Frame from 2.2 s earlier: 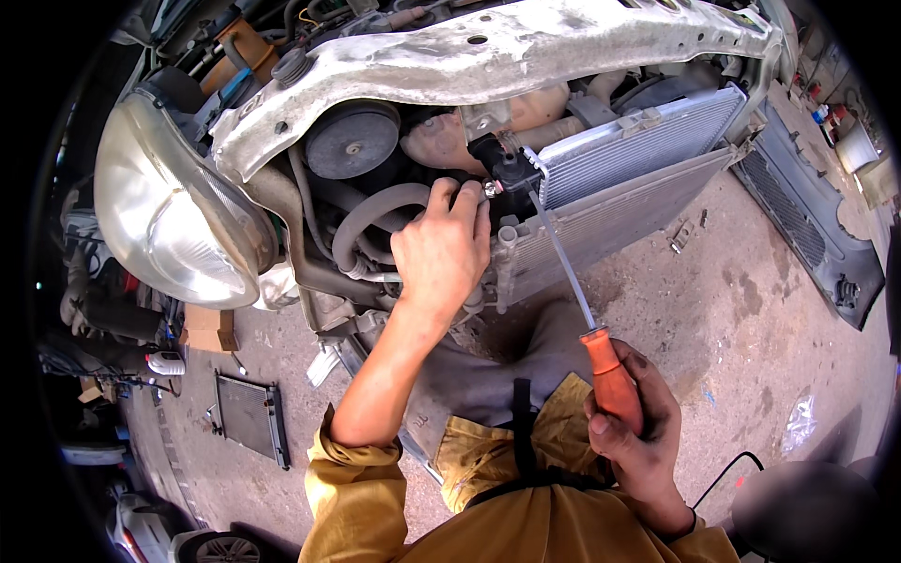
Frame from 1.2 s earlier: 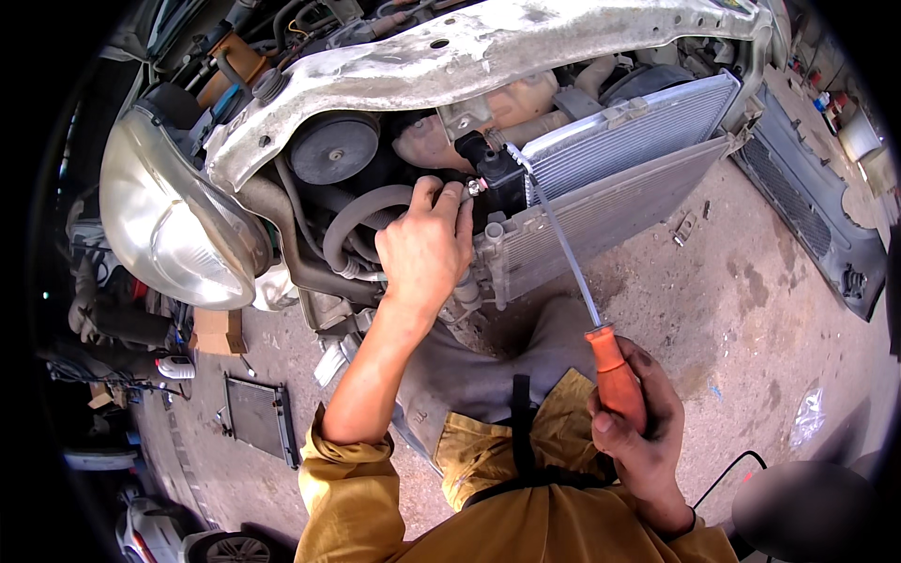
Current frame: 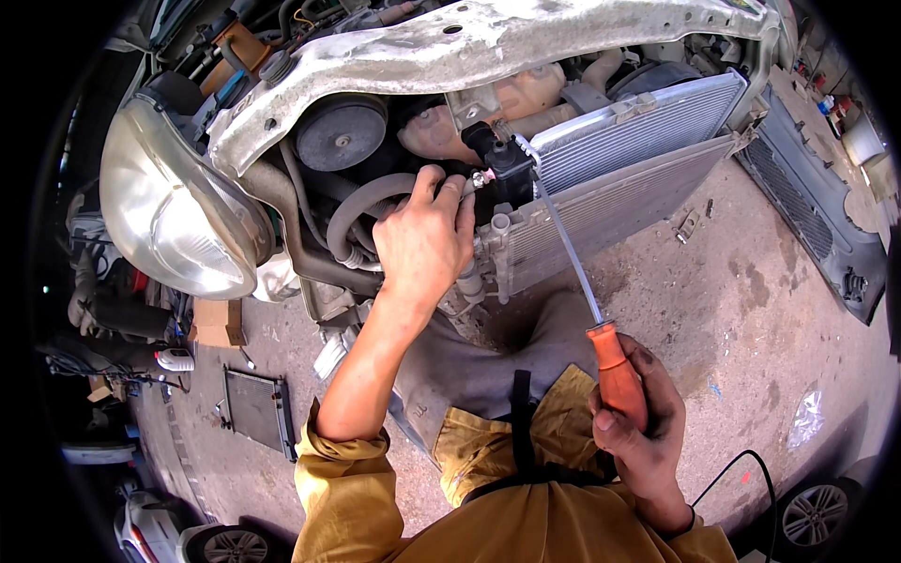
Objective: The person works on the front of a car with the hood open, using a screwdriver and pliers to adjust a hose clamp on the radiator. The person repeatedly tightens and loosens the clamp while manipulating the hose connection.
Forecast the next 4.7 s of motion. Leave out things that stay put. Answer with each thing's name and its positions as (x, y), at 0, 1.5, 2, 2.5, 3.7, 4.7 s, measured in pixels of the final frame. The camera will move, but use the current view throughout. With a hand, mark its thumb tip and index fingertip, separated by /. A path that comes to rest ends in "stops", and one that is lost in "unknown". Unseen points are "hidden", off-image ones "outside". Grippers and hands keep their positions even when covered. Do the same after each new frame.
orange-handled screwdriver: (595, 314) (610, 239) (581, 278) (572, 288) (550, 309) (661, 374)
left hand: (469, 197)/(458, 186) (465, 201)/(458, 177) (475, 197)/(465, 175) (479, 197)/(470, 176) (444, 231)/(434, 204) (438, 208)/(434, 183)
right hand: (600, 415)/(616, 343) (635, 376)/(642, 290) (611, 398)/(630, 310) (607, 400)/(624, 317) (593, 409)/(611, 337) (638, 395)/(646, 387)

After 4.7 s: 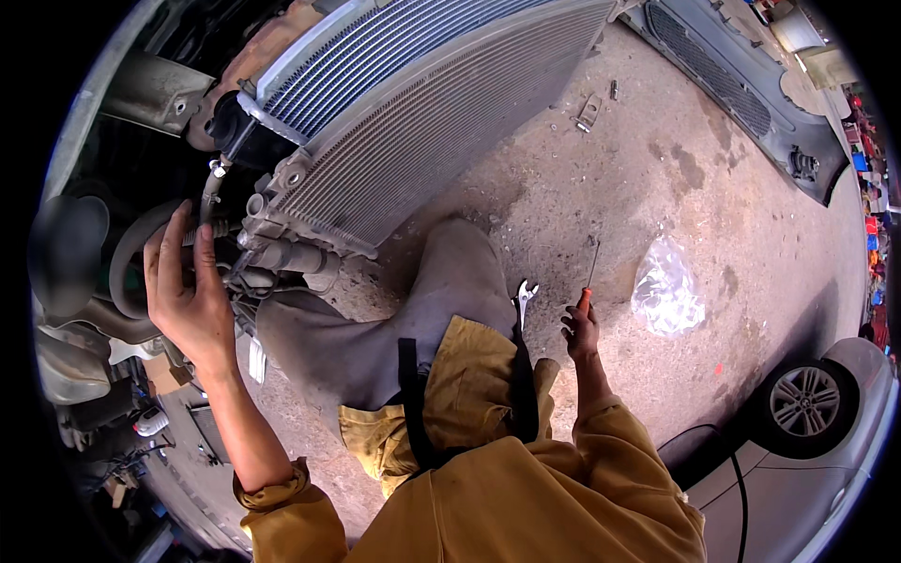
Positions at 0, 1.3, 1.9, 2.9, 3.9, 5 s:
orange-handled screwdriver: (587, 289) (591, 309) stops
silver slip-joint pliers: (522, 307) (450, 278) (442, 195) (440, 173) (428, 163) (382, 179)
left hand: (200, 227)/(184, 202) (373, 315)/(402, 294) (242, 251)/(328, 225) (239, 237)/(321, 201) (246, 237)/(312, 212) (228, 248)/(207, 193)
right hand: (568, 313)/(576, 301) (399, 335)/(409, 325) (367, 335)/(355, 328) (341, 316)/(355, 282) (347, 308)/(347, 257) (317, 302)/(327, 270)

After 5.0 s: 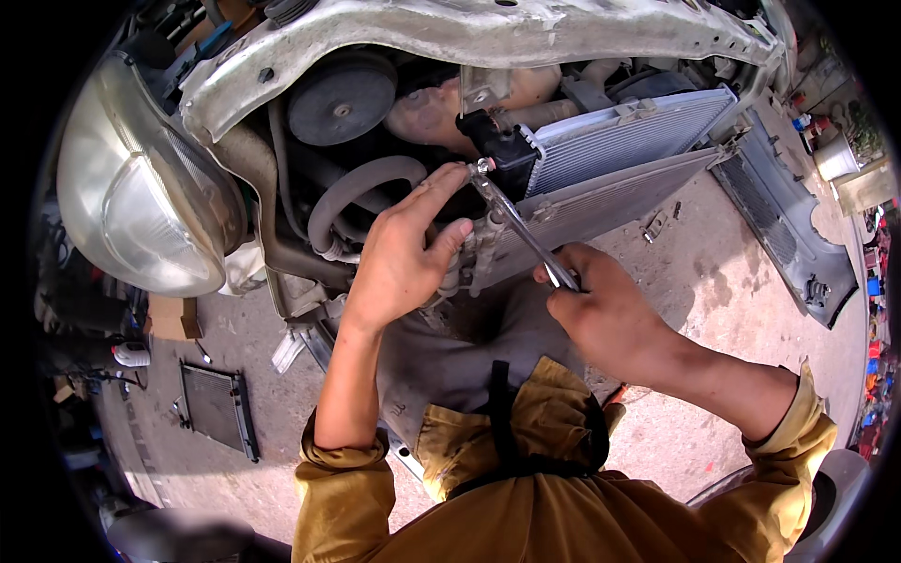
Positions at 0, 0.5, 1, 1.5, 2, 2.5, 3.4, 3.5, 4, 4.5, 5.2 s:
silver slip-joint pliers: (524, 232) (531, 231) (544, 181) (559, 193) (549, 162) (566, 175) (541, 370) (539, 374) (578, 342) (611, 366) (613, 375)
metal hose clamp: (483, 166) (483, 166) (480, 167) (477, 169) (480, 165) (486, 165) (460, 174) (457, 179) (477, 169) (459, 175) (466, 172)
left hand: (465, 227)/(460, 175) (468, 211)/(462, 171) (474, 181)/(467, 162) (471, 181)/(464, 163) (470, 180)/(463, 163) (476, 178)/(467, 159) (467, 181)/(460, 165) (466, 183)/(458, 166) (478, 179)/(470, 162) (469, 185)/(458, 163) (469, 185)/(457, 158)
right hand: (559, 293)/(549, 278) (541, 301)/(539, 288) (538, 204)/(562, 222) (586, 216)/(595, 235) (557, 148)/(575, 157) (589, 177)/(600, 195) (583, 393)/(561, 386) (588, 393)/(564, 388) (603, 365)/(582, 357) (607, 375)/(613, 362) (610, 380)/(611, 371)

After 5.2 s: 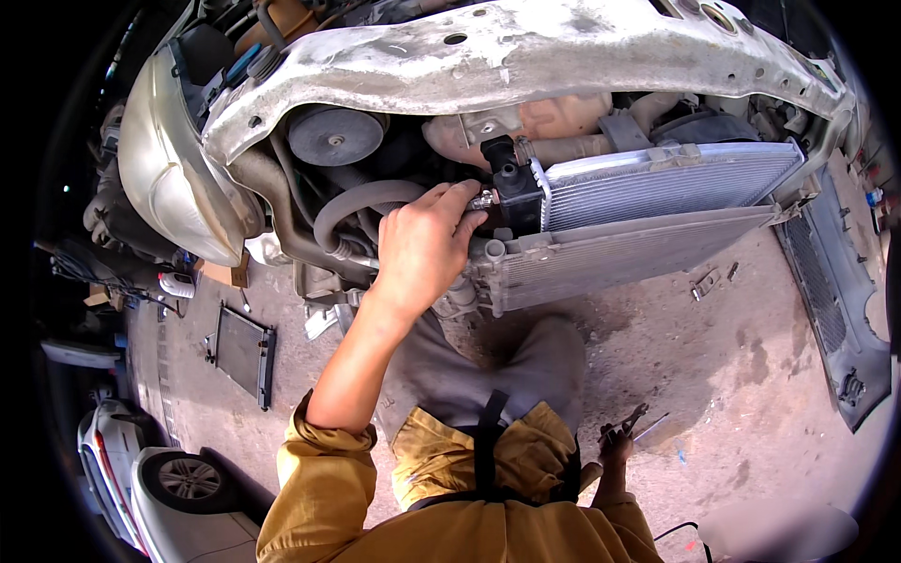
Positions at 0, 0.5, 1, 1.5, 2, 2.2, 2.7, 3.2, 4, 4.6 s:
silver slip-joint pliers: (626, 426) (619, 422) (639, 448) stops
metal hose clamp: (484, 198) (483, 200) (444, 178) (421, 171) (440, 173) (433, 186) (486, 199) (486, 199) hidden hidden
left hand: (479, 212)/(472, 184) (471, 215)/(467, 190) (440, 184)/(426, 158) (425, 181)/(404, 157) (438, 183)/(424, 160) (444, 187)/(432, 162) (471, 217)/(469, 179) (518, 351)/(554, 318) (494, 179)/(494, 163) (483, 201)/(496, 186)
right hand: (620, 431)/(624, 422) (615, 426)/(617, 418) (634, 449)/(634, 446) (617, 436)/(619, 441) (520, 544)/(521, 546) (526, 557)/(527, 559) (596, 377)/(601, 375) (566, 384)/(561, 385) (553, 186)/(561, 176) (537, 209)/(547, 198)

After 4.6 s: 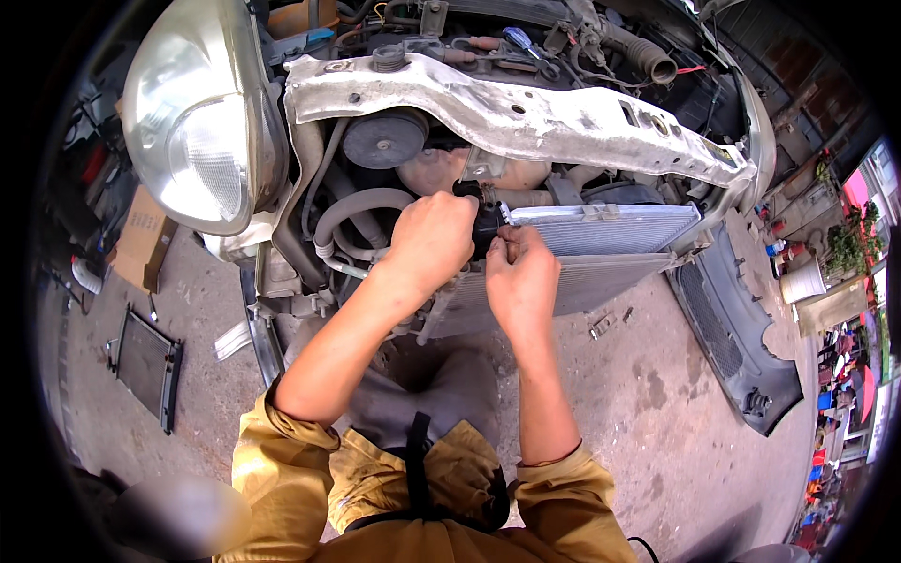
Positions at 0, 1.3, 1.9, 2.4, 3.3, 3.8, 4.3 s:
left hand: (451, 228)/(462, 217) (435, 229)/(447, 214) (431, 235)/(447, 216) (436, 234)/(444, 220) (442, 235)/(445, 222) (445, 240)/(446, 231) (443, 242)/(446, 236)
right hand: (497, 239)/(503, 232) (470, 265)/(479, 241) (491, 253)/(491, 235) (473, 257)/(480, 243) (470, 297)/(463, 276) (457, 293)/(452, 271) (449, 283)/(441, 259)

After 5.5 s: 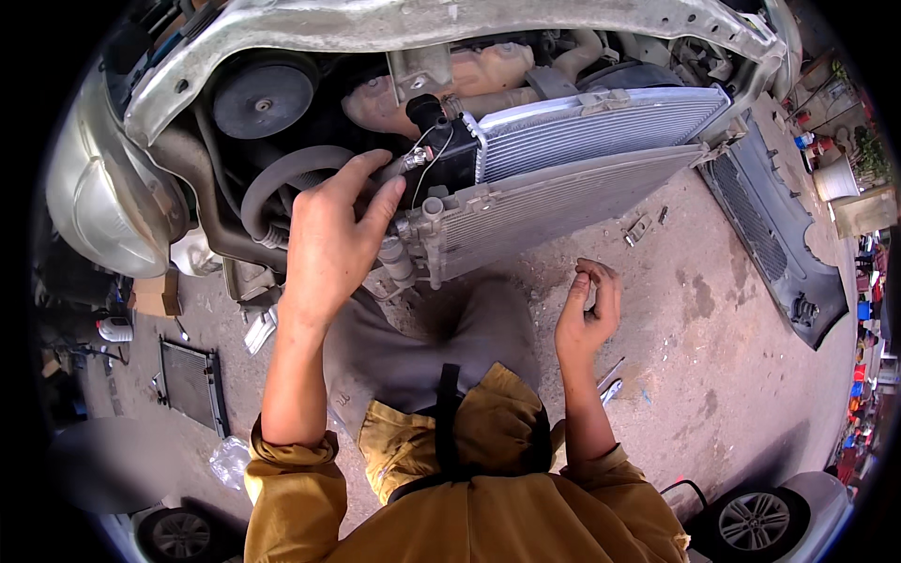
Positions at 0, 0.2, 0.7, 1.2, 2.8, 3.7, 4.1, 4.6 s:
orange-handled screwdriver: (602, 380) (602, 380) (602, 380) (603, 380) (528, 287) (517, 294) (513, 294) (510, 285)
left hand: (397, 184)/(381, 157) (372, 173)/(354, 146) (358, 141)/(347, 104) (406, 167)/(393, 115) (426, 174)/(420, 145) stops
right hand: (581, 283)/(581, 270) (591, 364)/(595, 361) (586, 415)/(591, 422) (583, 388)/(592, 386) (589, 375)/(552, 304) (558, 416)/(548, 312) (532, 424)/(556, 316) (538, 410)/(560, 319)

